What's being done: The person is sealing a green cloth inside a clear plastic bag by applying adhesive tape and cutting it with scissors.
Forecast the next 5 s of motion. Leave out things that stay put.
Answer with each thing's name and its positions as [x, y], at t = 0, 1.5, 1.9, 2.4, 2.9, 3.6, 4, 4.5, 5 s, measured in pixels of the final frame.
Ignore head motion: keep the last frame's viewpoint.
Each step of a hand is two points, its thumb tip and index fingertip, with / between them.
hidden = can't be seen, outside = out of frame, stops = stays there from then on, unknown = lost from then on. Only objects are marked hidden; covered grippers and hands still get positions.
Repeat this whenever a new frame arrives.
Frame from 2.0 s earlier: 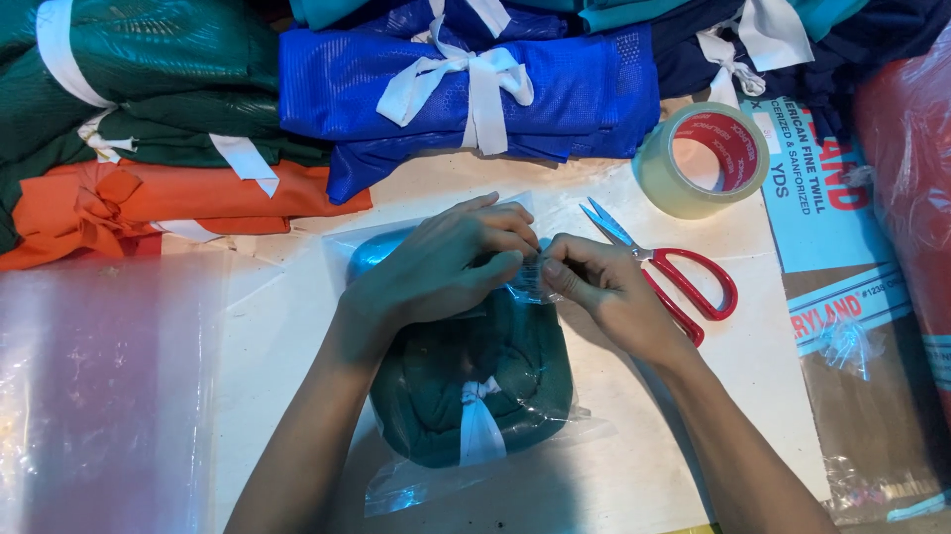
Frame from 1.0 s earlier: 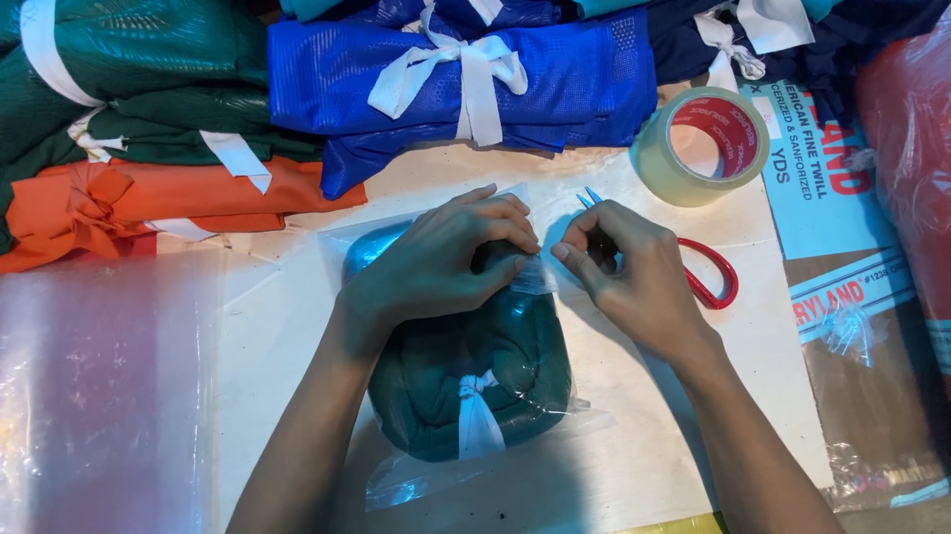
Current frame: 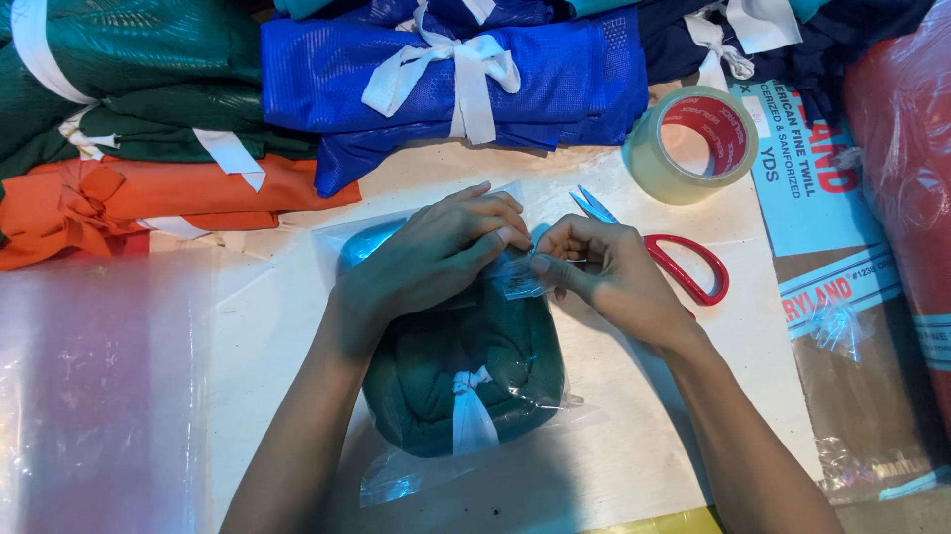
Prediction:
green cloth in clear plastic bag: [455, 340] [455, 339] [453, 342] [437, 346] [480, 297] [507, 323] [476, 327] [493, 305] [467, 296]
left hand: [509, 222]/[531, 263] [518, 247]/[527, 258] [519, 249]/[528, 260] [413, 155]/[463, 172] [157, 208]/[239, 184] [459, 228]/[445, 195] [416, 213]/[404, 199] [325, 194]/[312, 172] [407, 223]/[408, 218]
right hand: [538, 262]/[532, 259] [511, 293]/[528, 266] [530, 317]/[544, 257] [454, 458]/[462, 290] [504, 437]/[569, 322] [623, 383]/[657, 275] [497, 359]/[510, 261] [534, 254]/[567, 182] [498, 205]/[503, 176]

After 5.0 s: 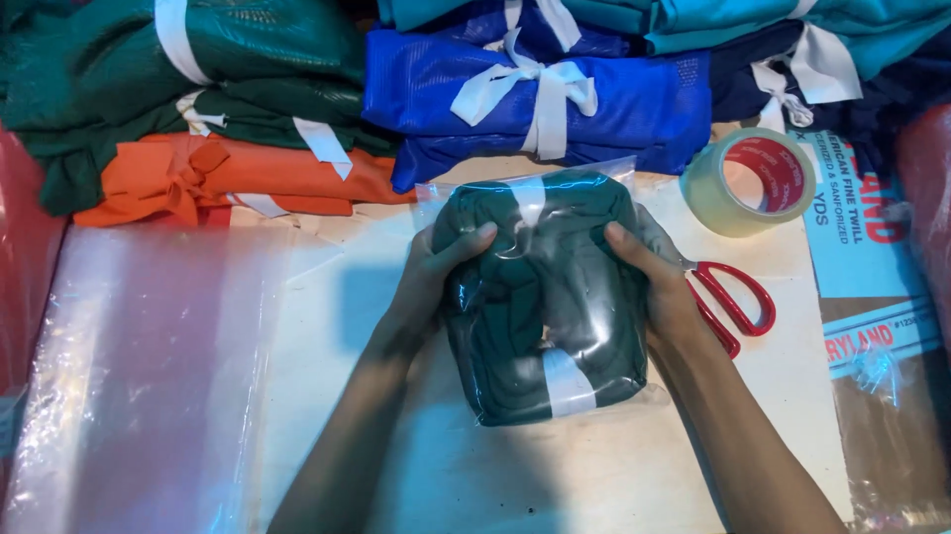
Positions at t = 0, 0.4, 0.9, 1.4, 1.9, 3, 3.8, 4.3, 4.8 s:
green cloth in clear plastic bag: [544, 294] [552, 290] [549, 314] [552, 337] [552, 354] [552, 318] [563, 247] [544, 206] [562, 196]
left hand: [505, 219]/[499, 216] [502, 202]/[504, 213] [486, 193]/[506, 230] [502, 203]/[505, 246] [502, 224]/[492, 265] [502, 228]/[499, 225] [521, 255]/[509, 192] [517, 258]/[488, 192] [550, 282]/[538, 256]
right hand: [593, 214]/[586, 191] [584, 232]/[598, 214] [608, 219]/[609, 219] [616, 215]/[618, 230] [622, 222]/[617, 238] [653, 209]/[623, 199] [598, 273]/[610, 220] [568, 310]/[581, 220] [590, 297]/[612, 224]

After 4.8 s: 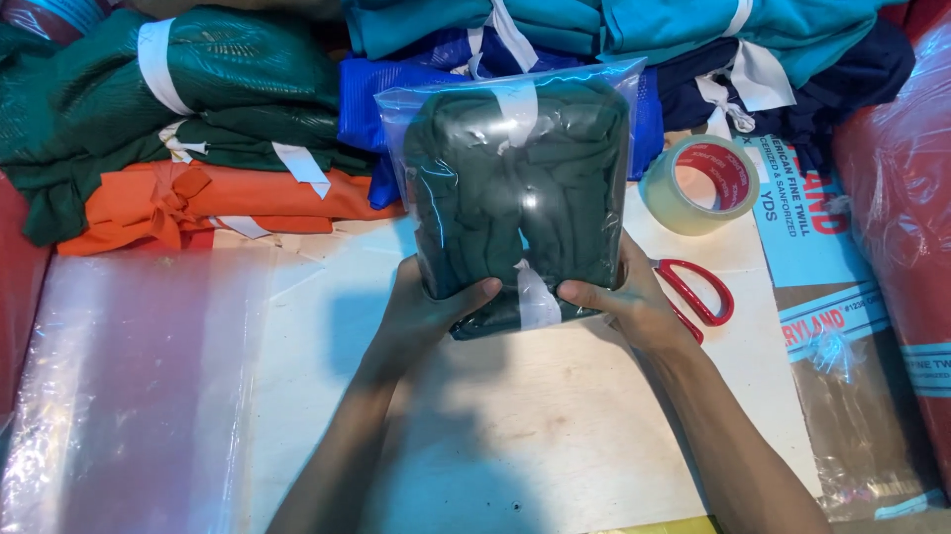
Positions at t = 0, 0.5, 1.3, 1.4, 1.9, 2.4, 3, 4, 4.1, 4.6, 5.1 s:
green cloth in clear plastic bag: [517, 203] [528, 188] [502, 230] [497, 238] [502, 291] [506, 294] [505, 289] [518, 299] [520, 290] [531, 236] [502, 289]
left hand: [511, 283]/[499, 260] [513, 312]/[499, 251] [463, 285]/[420, 306] [448, 290]/[410, 312] [429, 404]/[425, 390] [437, 381]/[424, 371] [411, 261]/[376, 218] [469, 210]/[461, 203] [463, 203]/[457, 198] [443, 188]/[463, 181] [477, 225]/[463, 201]
right hand: [551, 295]/[566, 225] [570, 305]/[580, 204] [560, 298]/[587, 276] [583, 299]/[606, 287] [579, 393]/[599, 385] [627, 360]/[607, 359] [604, 285]/[610, 289] [569, 212]/[565, 197] [579, 204]/[563, 191] [602, 227]/[582, 230] [577, 251]/[565, 209]

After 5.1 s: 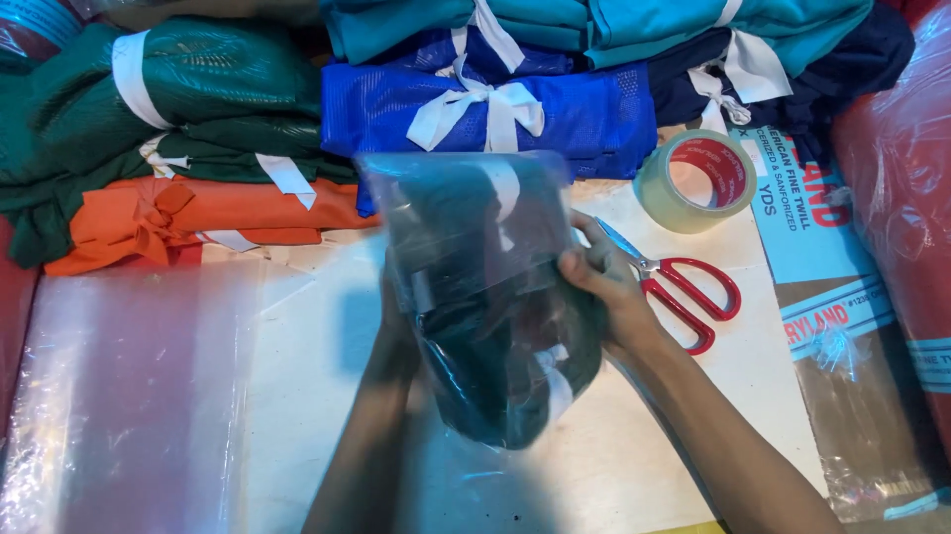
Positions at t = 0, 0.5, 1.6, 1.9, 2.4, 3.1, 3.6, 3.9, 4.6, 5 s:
green cloth in clear plastic bag: [490, 297] [514, 278] [505, 274] [514, 271] [513, 268] [508, 272] [513, 355] [510, 353] [516, 358] [500, 334]
left hand: [462, 232]/[447, 207] [444, 238]/[438, 188] [442, 219]/[442, 187] [494, 246]/[380, 170] [428, 205]/[418, 170] [420, 215]/[434, 183] [455, 247]/[464, 258] [425, 236]/[431, 277] [436, 234]/[438, 276] [423, 170]/[447, 214]
right hand: [564, 256]/[553, 212] [558, 230]/[556, 214] [545, 268]/[544, 209] [545, 259]/[553, 207] [540, 261]/[562, 197] [566, 239]/[555, 193] [567, 238]/[547, 242] [567, 233]/[560, 251] [559, 232]/[558, 233] [544, 262]/[543, 216]

